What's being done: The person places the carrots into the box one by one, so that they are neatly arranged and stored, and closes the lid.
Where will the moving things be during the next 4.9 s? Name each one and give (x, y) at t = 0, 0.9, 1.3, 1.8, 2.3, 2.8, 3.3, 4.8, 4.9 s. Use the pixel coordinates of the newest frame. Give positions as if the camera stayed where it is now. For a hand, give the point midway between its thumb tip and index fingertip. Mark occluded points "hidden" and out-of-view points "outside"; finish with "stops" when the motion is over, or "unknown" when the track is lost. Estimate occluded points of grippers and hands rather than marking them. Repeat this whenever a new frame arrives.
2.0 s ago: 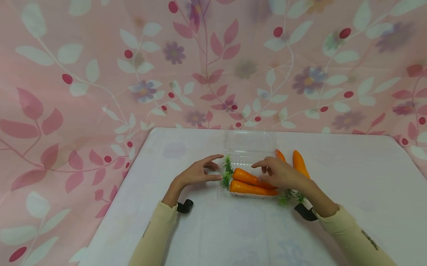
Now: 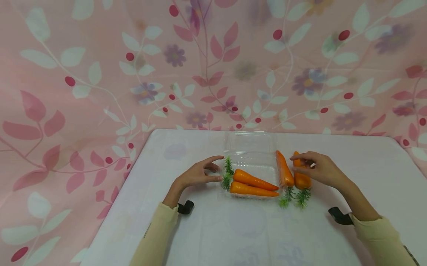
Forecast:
orange toy carrot with green leaves: (302, 174) (299, 172) (300, 173) (299, 174) (302, 175) (310, 176) (316, 174) (318, 170) (318, 170)
right hand: (293, 167) (300, 166) (301, 168) (301, 168) (302, 170) (308, 170) (314, 171) (319, 171) (320, 171)

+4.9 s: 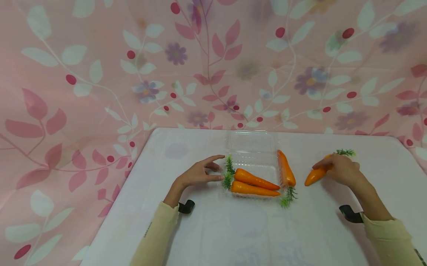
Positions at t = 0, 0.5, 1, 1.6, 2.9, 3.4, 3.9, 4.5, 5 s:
orange toy carrot with green leaves: (321, 171) (322, 169) (322, 170) (322, 170) (318, 169) (317, 169) (320, 165) (309, 159) (299, 158)
right hand: (322, 171) (323, 172) (324, 173) (326, 163) (322, 166) (320, 166) (322, 162) (310, 157) (299, 156)

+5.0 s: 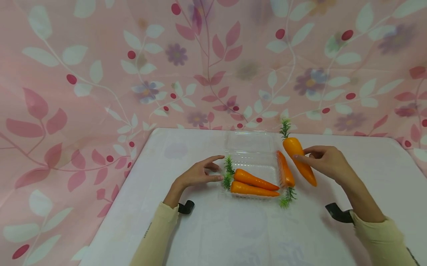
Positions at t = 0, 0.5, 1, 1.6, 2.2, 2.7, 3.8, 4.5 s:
orange toy carrot with green leaves: (299, 159) (288, 158) (275, 159) (265, 162) (260, 166) (257, 168) (253, 170) (254, 170)
right hand: (299, 156) (288, 156) (274, 157) (263, 162) (256, 166) (253, 170) stops

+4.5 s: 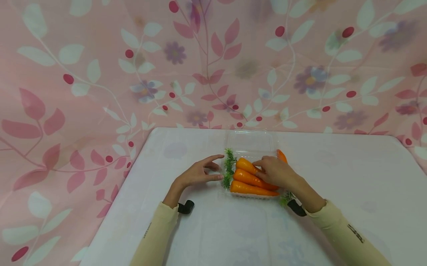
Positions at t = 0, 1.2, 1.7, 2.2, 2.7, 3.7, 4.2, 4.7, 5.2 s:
orange toy carrot with green leaves: (283, 158) (283, 158) (283, 158) (283, 158) (283, 158) (286, 171) (286, 173) (287, 175) (295, 175)
right hand: (253, 172) (259, 167) (268, 164) (276, 164) (282, 162) (290, 167) (287, 171) (286, 171) (294, 172)

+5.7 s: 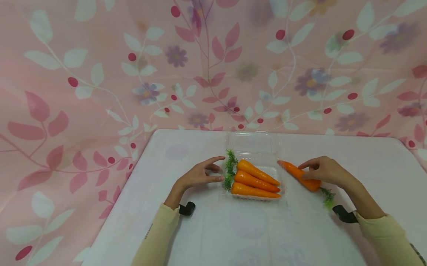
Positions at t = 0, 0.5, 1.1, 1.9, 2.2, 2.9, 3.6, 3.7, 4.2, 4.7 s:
right hand: (300, 174) (303, 176) (305, 176) (309, 177) (309, 175) (312, 164) (308, 170) (307, 171) (304, 170) (303, 170)

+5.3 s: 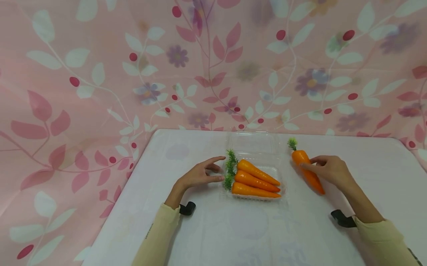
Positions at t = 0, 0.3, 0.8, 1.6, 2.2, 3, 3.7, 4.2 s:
orange toy carrot with green leaves: (308, 170) (309, 165) (302, 161) (282, 162) (269, 168) (260, 177) (257, 181) (256, 183)
right hand: (306, 166) (308, 161) (301, 157) (280, 159) (265, 167) (254, 177) (251, 182) (251, 185)

